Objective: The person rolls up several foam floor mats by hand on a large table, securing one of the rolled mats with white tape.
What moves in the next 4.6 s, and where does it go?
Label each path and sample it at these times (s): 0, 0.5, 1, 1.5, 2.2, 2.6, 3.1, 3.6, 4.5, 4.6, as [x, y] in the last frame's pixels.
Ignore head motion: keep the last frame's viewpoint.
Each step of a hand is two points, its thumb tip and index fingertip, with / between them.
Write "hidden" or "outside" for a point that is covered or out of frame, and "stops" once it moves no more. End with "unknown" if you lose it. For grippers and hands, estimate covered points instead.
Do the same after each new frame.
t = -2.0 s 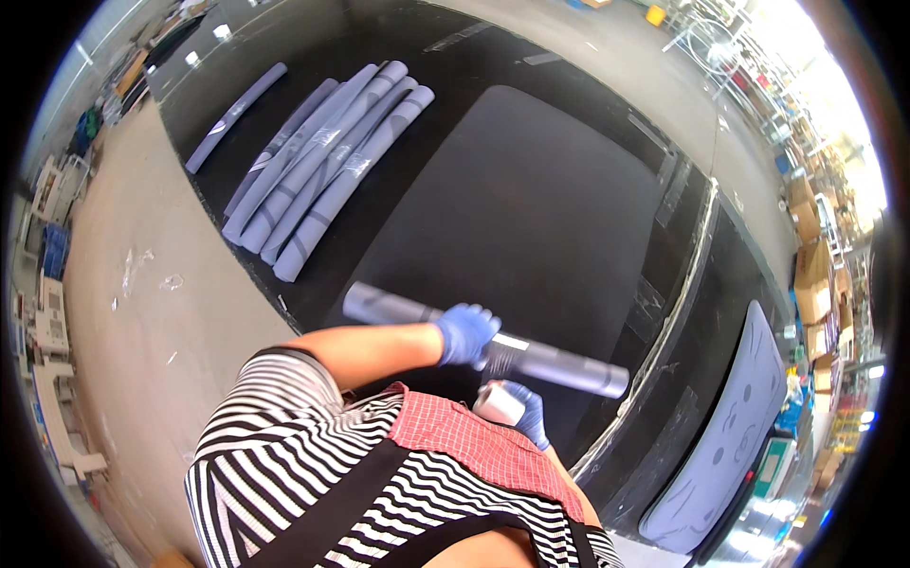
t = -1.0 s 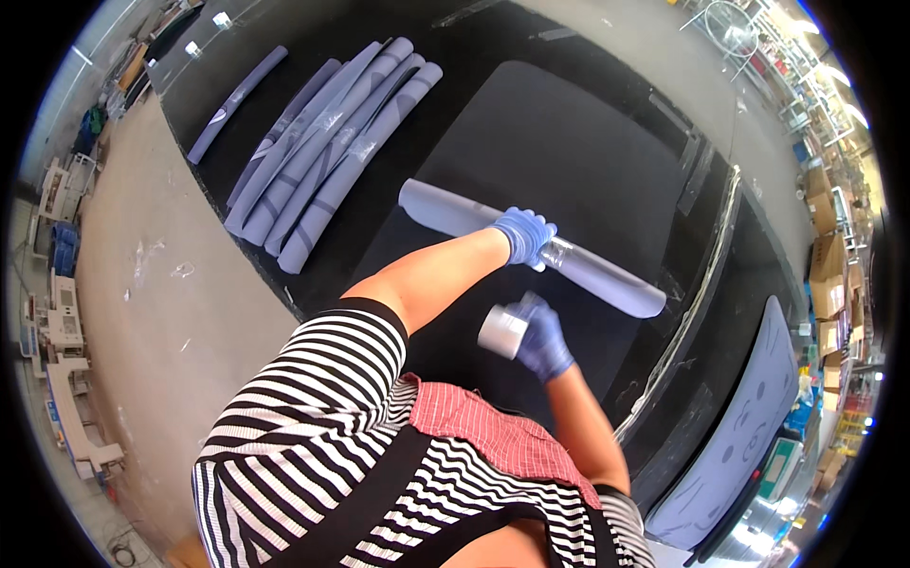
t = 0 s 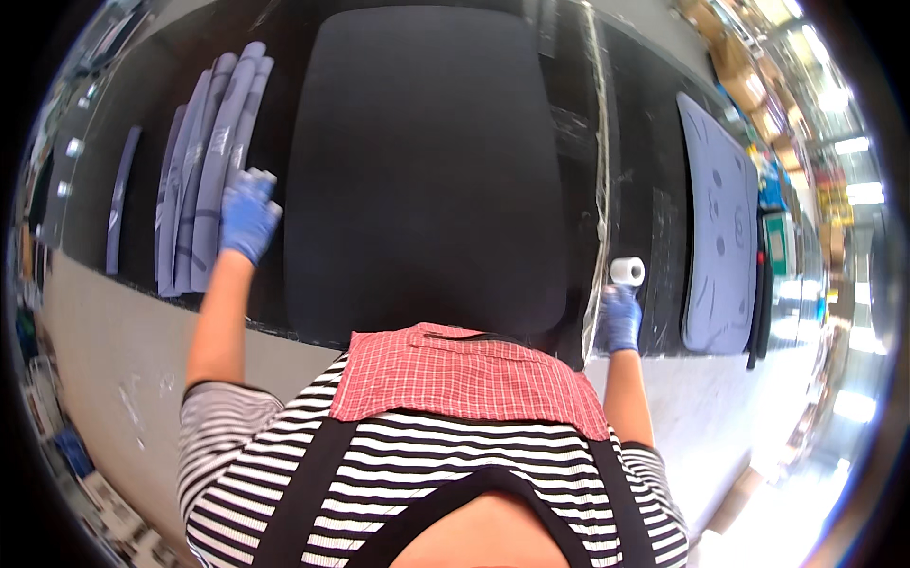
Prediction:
black-backed lavender foam mat: [424, 163] [431, 174] [424, 140] [428, 147] [424, 150] [423, 154] [421, 153] [425, 145] [417, 167] [418, 167]
left hand: [270, 207]/[270, 174] [397, 335]/[406, 311] [403, 235]/[401, 231] [413, 306]/[407, 290] [359, 288]/[352, 287] [343, 282]/[333, 275] [336, 289]/[333, 278] [342, 270]/[338, 258] [330, 244]/[327, 232] [331, 244]/[327, 232]
right hand: [606, 291]/[609, 290] [556, 292]/[555, 299] [456, 286]/[465, 247] [463, 307]/[464, 286] [507, 284]/[518, 283] [517, 279]/[534, 270] [519, 284]/[522, 279] [517, 270]/[521, 258] [505, 253]/[510, 242] [504, 254]/[510, 243]

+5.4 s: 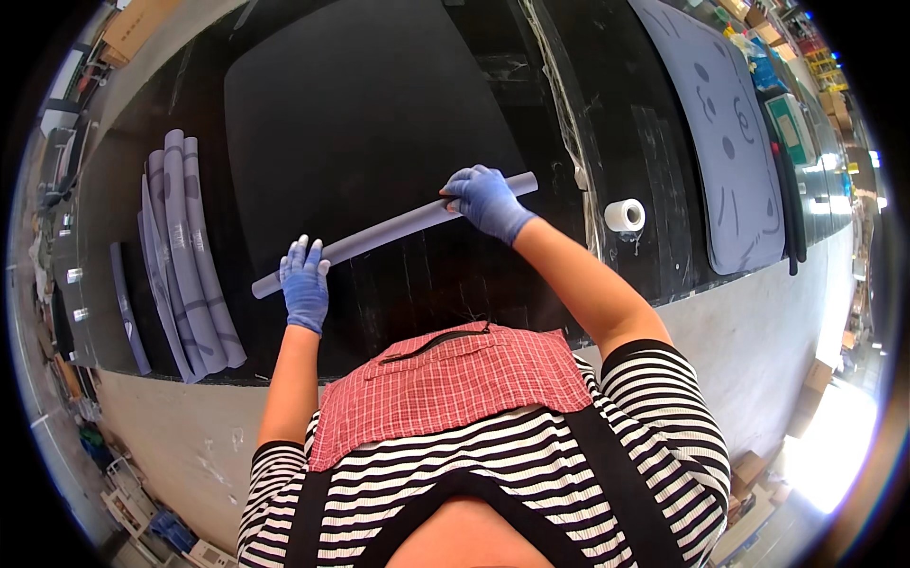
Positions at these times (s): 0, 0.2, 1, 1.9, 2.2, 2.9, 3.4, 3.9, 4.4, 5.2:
black-backed lavender foam mat: [377, 156] [375, 149] [353, 114] [381, 151] [371, 123] [393, 173] [392, 169] [380, 157] [370, 122] [427, 269]
left hand: [326, 264]/[316, 241] [315, 233]/[300, 213] [334, 146]/[318, 135] [363, 163]/[339, 139] [353, 123]/[332, 112] [420, 150]/[426, 128] [464, 135]/[465, 108] [457, 134]/[454, 108] [392, 97]/[375, 79] [393, 300]/[378, 260]
right hand: [449, 207]/[445, 199] [437, 214]/[432, 183] [398, 142]/[389, 112] [399, 151]/[407, 127] [390, 123]/[397, 92] [501, 145]/[530, 120] [507, 147]/[525, 131] [500, 148]/[517, 129] [413, 142]/[411, 106] [530, 211]/[532, 189]

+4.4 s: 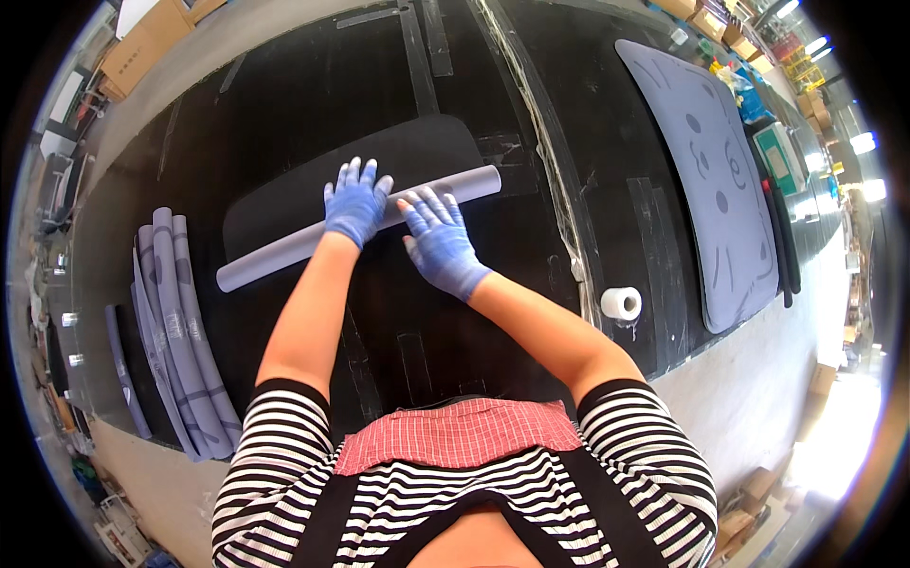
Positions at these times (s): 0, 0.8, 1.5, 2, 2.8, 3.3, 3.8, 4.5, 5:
black-backed lavender foam mat: [363, 216] [439, 410] [388, 497] [398, 484] [376, 408] [360, 316] [388, 421] [462, 423] [418, 341]
white tape roll: [620, 302] [620, 302] [465, 317] [452, 355] [405, 365] [368, 305] [416, 382] [444, 414] [395, 364]
left hand: [384, 185]/[366, 163] [393, 394]/[377, 357] [405, 387]/[379, 348] [409, 340]/[405, 337] [402, 336]/[373, 283] [380, 292]/[354, 248] [398, 362]/[373, 325] [407, 382]/[395, 348] [377, 312]/[356, 283]
right hand: [408, 239]/[405, 201] [529, 313]/[530, 290] [468, 302]/[462, 291] [441, 339]/[439, 315] [401, 348]/[393, 321] [371, 283]/[360, 266] [412, 364]/[404, 345] [428, 389]/[419, 381] [383, 359]/[374, 334]

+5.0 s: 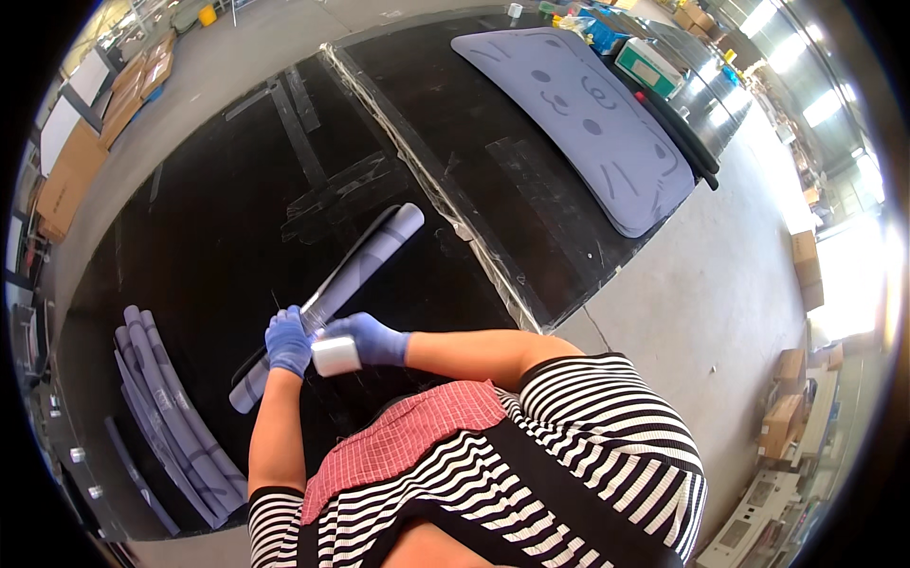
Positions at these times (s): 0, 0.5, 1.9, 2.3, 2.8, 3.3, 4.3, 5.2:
black-backed lavender foam mat: [324, 305] [347, 332] [169, 402] [165, 409] stops
white tape roll: [336, 355] [322, 338] [576, 272] [579, 258] stops
black-backed cat-print foam mat: [586, 114] [586, 114] [586, 114] [586, 114] [587, 133] [594, 134] stops
left hand: [323, 334]/[298, 315] [359, 356]/[335, 338] [188, 415]/[159, 390] [231, 463]/[195, 445] [358, 363]/[337, 335] [373, 354]/[357, 326] unknown
right hand: [332, 362]/[318, 344] [329, 334]/[315, 327] [583, 267]/[584, 272] [584, 243]/[581, 255] [628, 209]/[625, 216] [637, 202]/[640, 211] [627, 214]/[634, 218] [639, 205]/[642, 213]

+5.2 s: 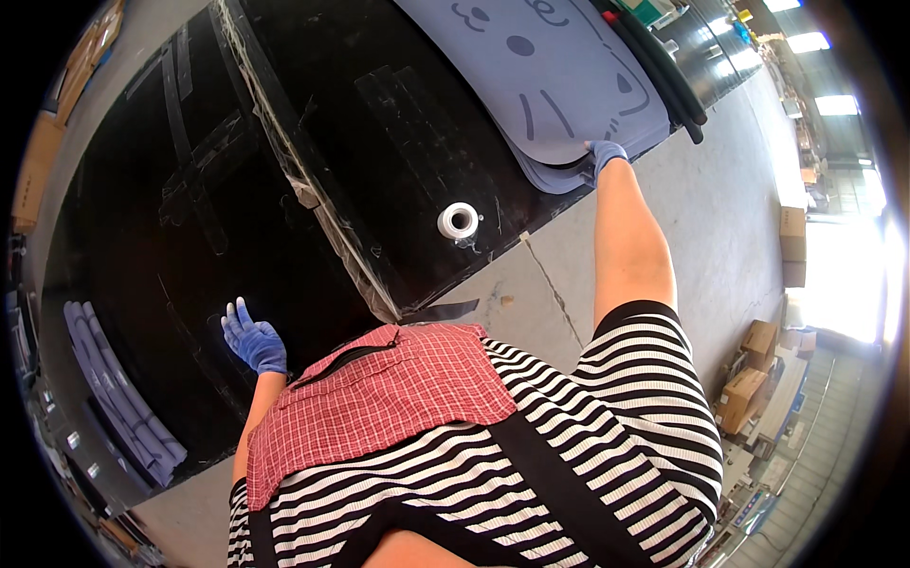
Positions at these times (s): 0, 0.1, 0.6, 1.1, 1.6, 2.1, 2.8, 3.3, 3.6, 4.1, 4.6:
black-backed cat-print foam mat: [529, 50] [527, 50] [536, 49] [527, 35] outside hidden [183, 269] [170, 276] [178, 278] [200, 272] [203, 290]
right hand: [583, 142]/[587, 151] [585, 137]/[590, 153] [595, 140]/[597, 149] [597, 115]/[595, 117] unknown

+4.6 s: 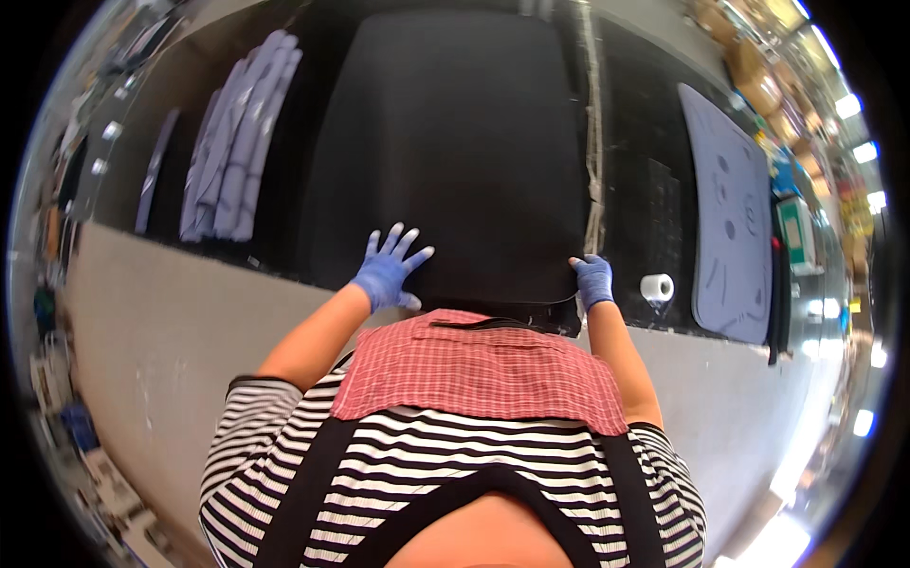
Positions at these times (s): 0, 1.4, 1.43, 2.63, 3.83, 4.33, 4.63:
left hand: [416, 305]/[427, 249] [418, 296]/[430, 269] [417, 295]/[429, 272] [428, 253]/[420, 252] [377, 244]/[370, 234] [371, 250]/[367, 246] [370, 253]/[368, 241]
right hand: [569, 258]/[576, 261] [580, 266]/[579, 269] [579, 266]/[578, 269] [481, 262]/[489, 257] [528, 256]/[545, 253] [534, 261]/[541, 255] [538, 262]/[541, 252]

